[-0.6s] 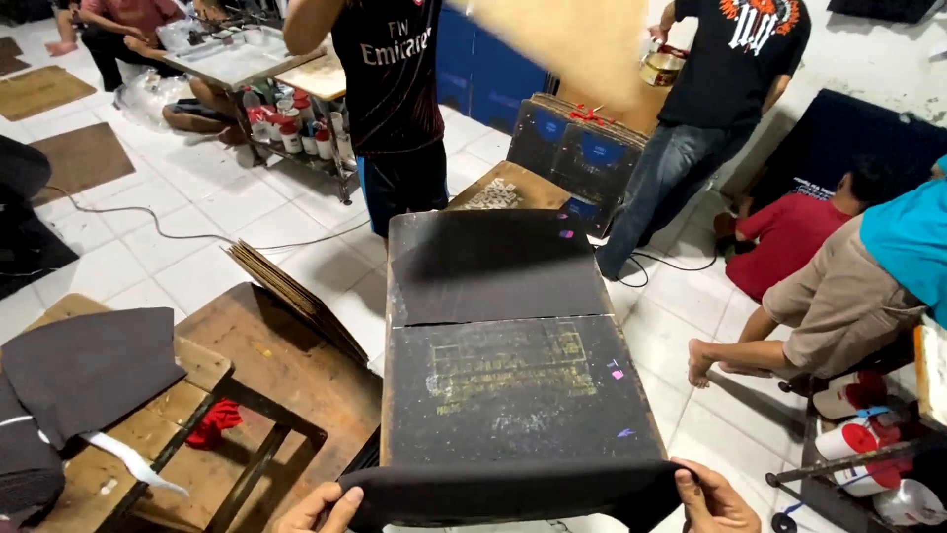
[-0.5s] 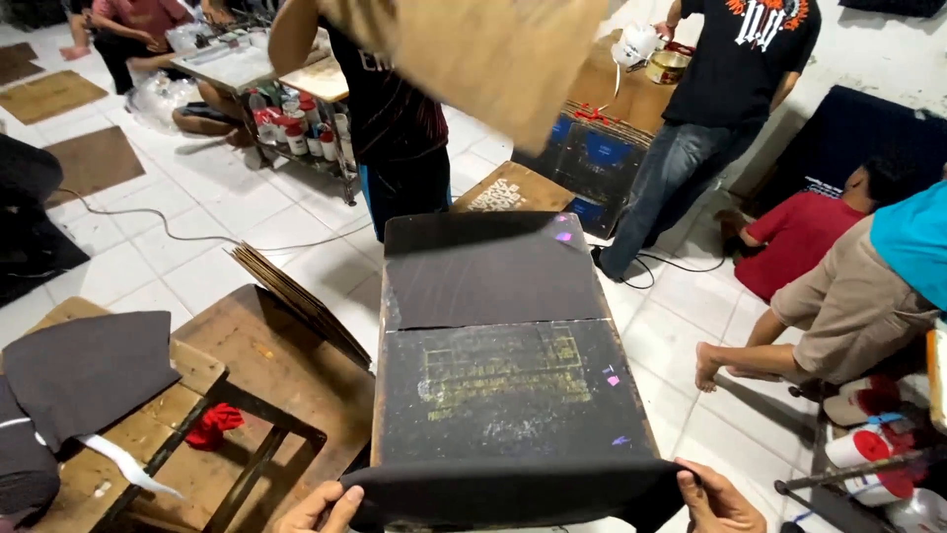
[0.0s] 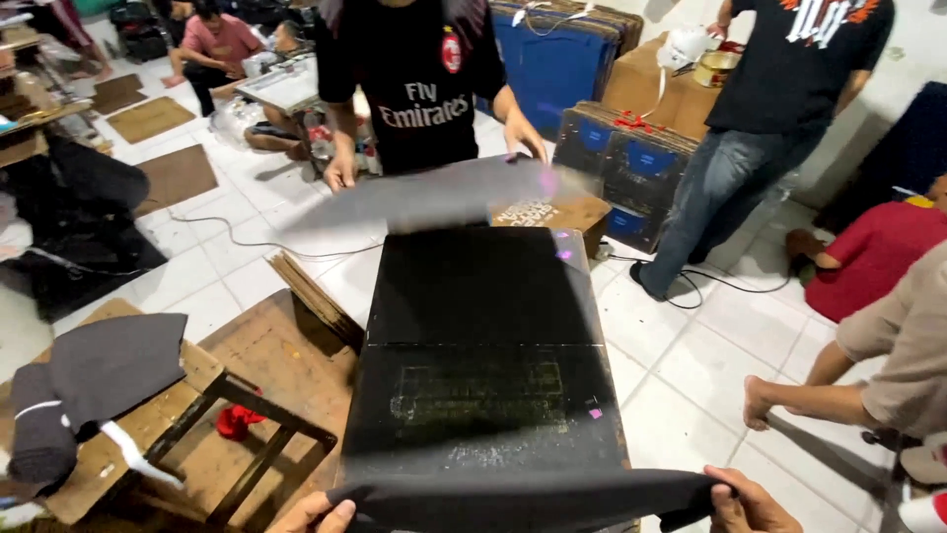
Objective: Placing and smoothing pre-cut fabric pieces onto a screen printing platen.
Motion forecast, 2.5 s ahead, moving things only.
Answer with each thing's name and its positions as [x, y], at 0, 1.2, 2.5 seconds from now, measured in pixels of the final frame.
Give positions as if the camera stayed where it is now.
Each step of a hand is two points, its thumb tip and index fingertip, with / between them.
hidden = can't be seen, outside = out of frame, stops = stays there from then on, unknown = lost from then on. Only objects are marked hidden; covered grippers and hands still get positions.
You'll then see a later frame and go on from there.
dark gray fabric piece: [518, 500] [483, 464] [473, 289]
left hand: [350, 504]/[351, 502] [370, 410]/[358, 424] [347, 244]/[349, 240]
right hand: [715, 488]/[706, 474] [629, 431]/[631, 434] [627, 248]/[627, 251]

